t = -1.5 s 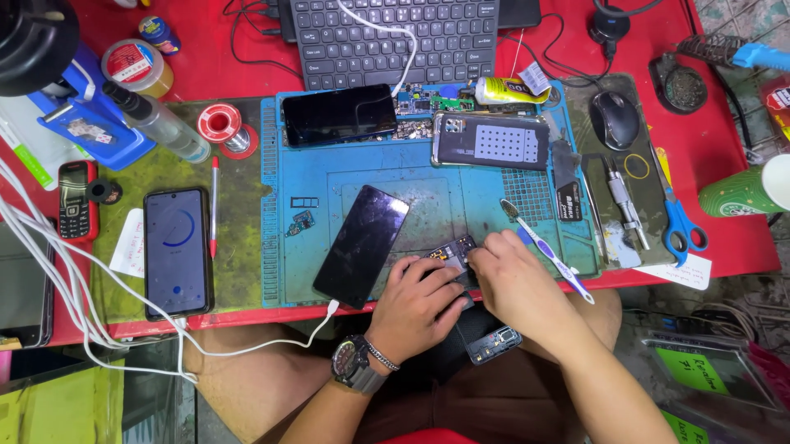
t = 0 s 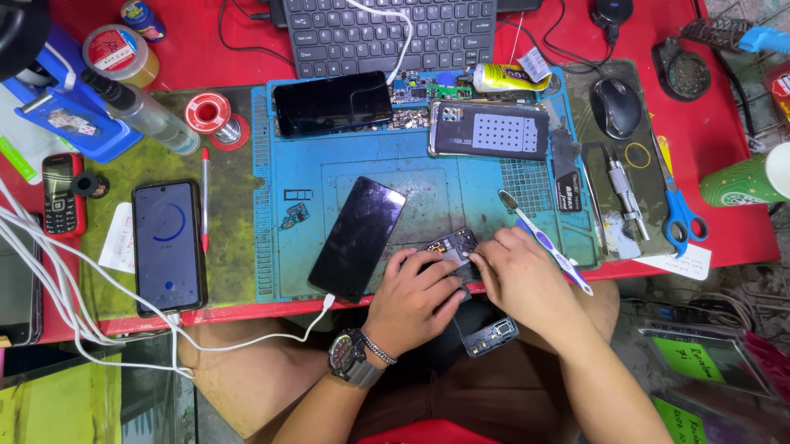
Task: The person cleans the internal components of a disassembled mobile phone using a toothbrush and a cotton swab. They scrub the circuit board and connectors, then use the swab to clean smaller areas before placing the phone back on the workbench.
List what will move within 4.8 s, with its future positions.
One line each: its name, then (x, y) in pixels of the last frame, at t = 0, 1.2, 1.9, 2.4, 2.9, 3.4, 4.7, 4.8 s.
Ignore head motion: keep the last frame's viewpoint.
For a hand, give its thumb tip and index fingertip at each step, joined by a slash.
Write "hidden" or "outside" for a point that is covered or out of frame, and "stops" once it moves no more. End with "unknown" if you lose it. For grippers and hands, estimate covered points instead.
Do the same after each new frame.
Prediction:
black disassembled phone frame: (469, 294) (468, 293) (468, 293) (468, 293) (470, 294) (488, 303) (437, 301) (437, 301)
wooden cotton swab: hidden (473, 250) (469, 245) (470, 238) (468, 239) (580, 278) (532, 358) (532, 358)
left hand: (463, 290)/(460, 284) (463, 291)/(461, 284) (463, 290)/(461, 283) (463, 290)/(461, 283) (460, 290)/(459, 285) (455, 303)/(453, 301) (420, 334)/(422, 337) (419, 334)/(421, 337)
right hand: (474, 257)/(479, 259) (479, 257)/(480, 254) (477, 251)/(475, 248) (478, 243)/(477, 240) (475, 243)/(475, 242) (574, 276)/(576, 275) (521, 355)/(534, 361) (518, 357)/(531, 362)

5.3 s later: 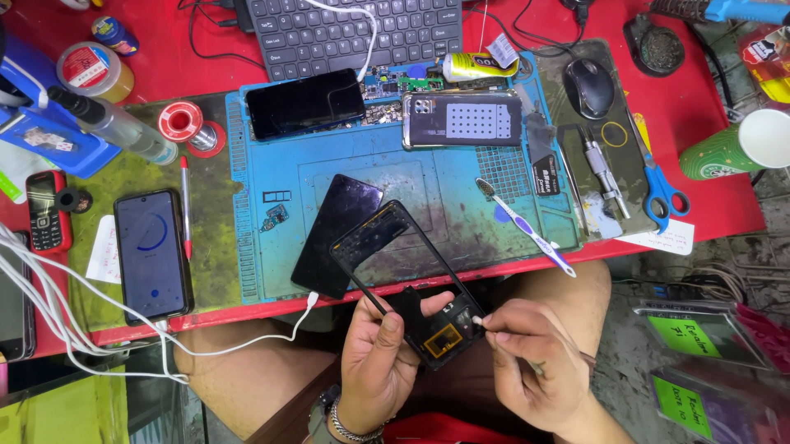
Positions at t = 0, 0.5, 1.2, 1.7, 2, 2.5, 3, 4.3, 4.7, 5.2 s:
black disassembled phone frame: (409, 285) (408, 265) (469, 260) (465, 248) stops
wooden cotton swab: (507, 338) (533, 337) (515, 273) (513, 277) (508, 296) (504, 316) (485, 317) (492, 317) (491, 313) (505, 286)
left hand: (392, 316)/(396, 319) (405, 298)/(395, 307) (459, 289)/(452, 279) (446, 276)/(431, 278) (453, 291)/(456, 280) (465, 323)/(455, 308) (459, 316)/(461, 308) (461, 314)/(462, 299) (449, 314)/(447, 322) (431, 315)/(433, 315)
right hand: (498, 340)/(505, 341) (515, 332)/(526, 332) (503, 277)/(512, 271) (503, 281)/(512, 277) (499, 299)/(507, 295) (496, 324)/(506, 313) (472, 319)/(474, 311) (495, 321)/(487, 324) (496, 310)/(492, 317) (508, 288)/(500, 295)

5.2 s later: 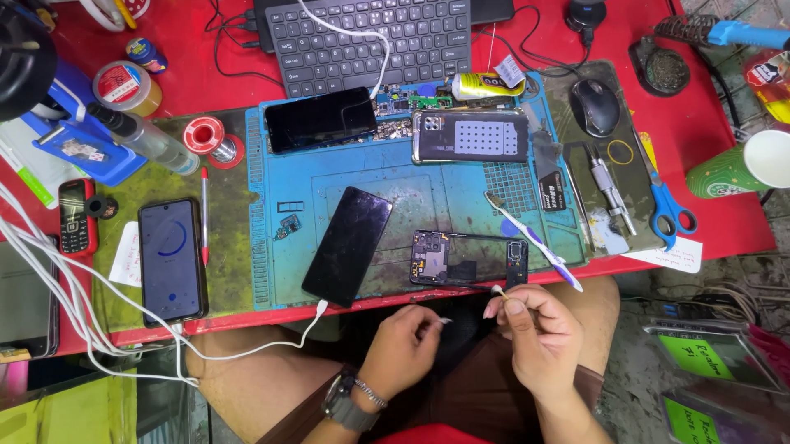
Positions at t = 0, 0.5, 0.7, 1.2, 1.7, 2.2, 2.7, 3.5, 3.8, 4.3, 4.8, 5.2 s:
wooden cotton swab: (509, 300) (505, 302) (505, 302) (489, 328) (477, 360) (473, 358) (472, 356) (474, 354) (475, 353) (450, 344) (387, 320) (257, 197)
left hand: (436, 327)/(438, 327) (410, 306)/(415, 298) (412, 302)/(410, 290) (442, 338)/(442, 325) (461, 365)/(459, 352) (458, 359)/(458, 350) (453, 356)/(447, 349) (452, 356)/(455, 351) (449, 355)/(444, 349) (432, 354)/(435, 342) (377, 335)/(379, 308) (151, 120)/(61, 84)
right hand: (512, 301)/(504, 308) (513, 306)/(506, 309) (512, 306)/(506, 311) (489, 328)/(486, 325) (478, 364)/(472, 355) (471, 363)/(474, 353) (473, 359)/(467, 348) (475, 356)/(467, 348) (478, 356)/(469, 347) (462, 345)/(459, 337) (401, 322)/(396, 311) (264, 199)/(264, 196)

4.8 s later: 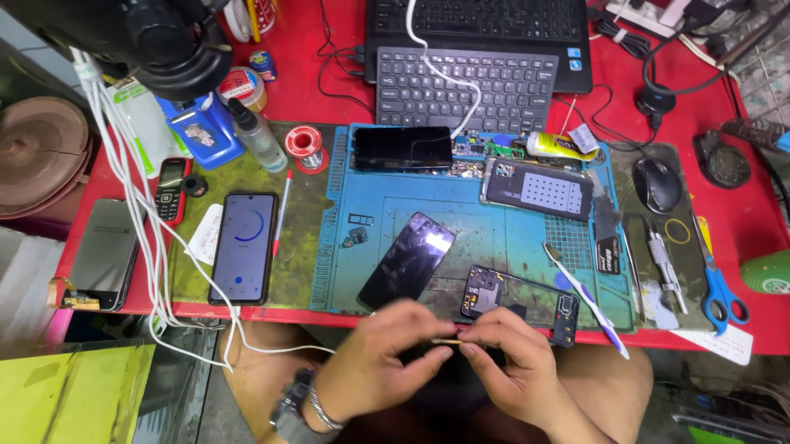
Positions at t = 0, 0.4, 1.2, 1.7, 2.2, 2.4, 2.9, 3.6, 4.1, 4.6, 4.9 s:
wooden cotton swab: (457, 342) (361, 205) (253, 118) (254, 120) (251, 122) (259, 127) (414, 277) (485, 392) (478, 388) (475, 388) (475, 394)
left hand: (450, 353)/(457, 327) (272, 122)/(217, 81) (261, 139)/(233, 104) (261, 139)/(234, 104) (254, 143)/(233, 107) (264, 134)/(231, 92) (262, 183)/(225, 153) (488, 399)/(489, 383) (474, 392)/(470, 381) (472, 393)/(473, 386) (470, 398)/(474, 392)
right hand: (466, 347)/(461, 336) (368, 208)/(367, 206) (263, 136)/(261, 133) (261, 137)/(260, 133) (256, 136)/(250, 132) (266, 140)/(259, 136) (423, 289)/(414, 294) (485, 391)/(483, 387) (483, 387)/(475, 385) (480, 390)/(475, 387) (480, 393)/(471, 396)

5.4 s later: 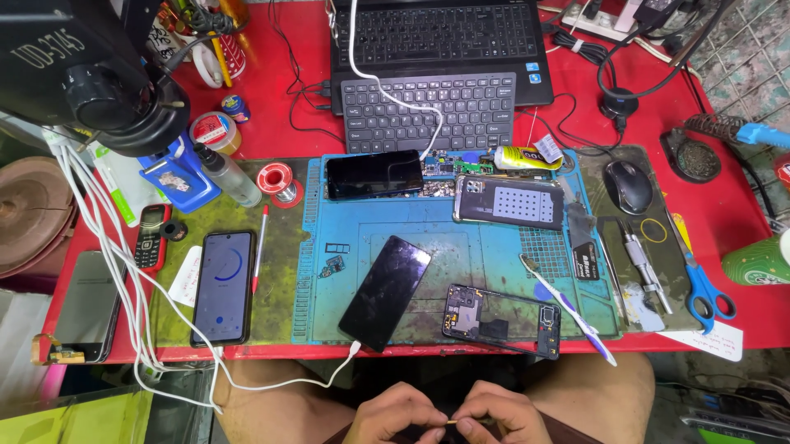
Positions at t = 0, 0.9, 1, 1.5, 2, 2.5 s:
wooden cotton swab: (452, 422) (456, 426) (456, 427) (455, 431) (471, 427) (463, 429)
right hand: (456, 419)/(451, 419) (472, 418)/(465, 426) (471, 417)/(464, 427) (463, 422)/(463, 443) (460, 430)/(458, 425) (468, 423)/(470, 434)

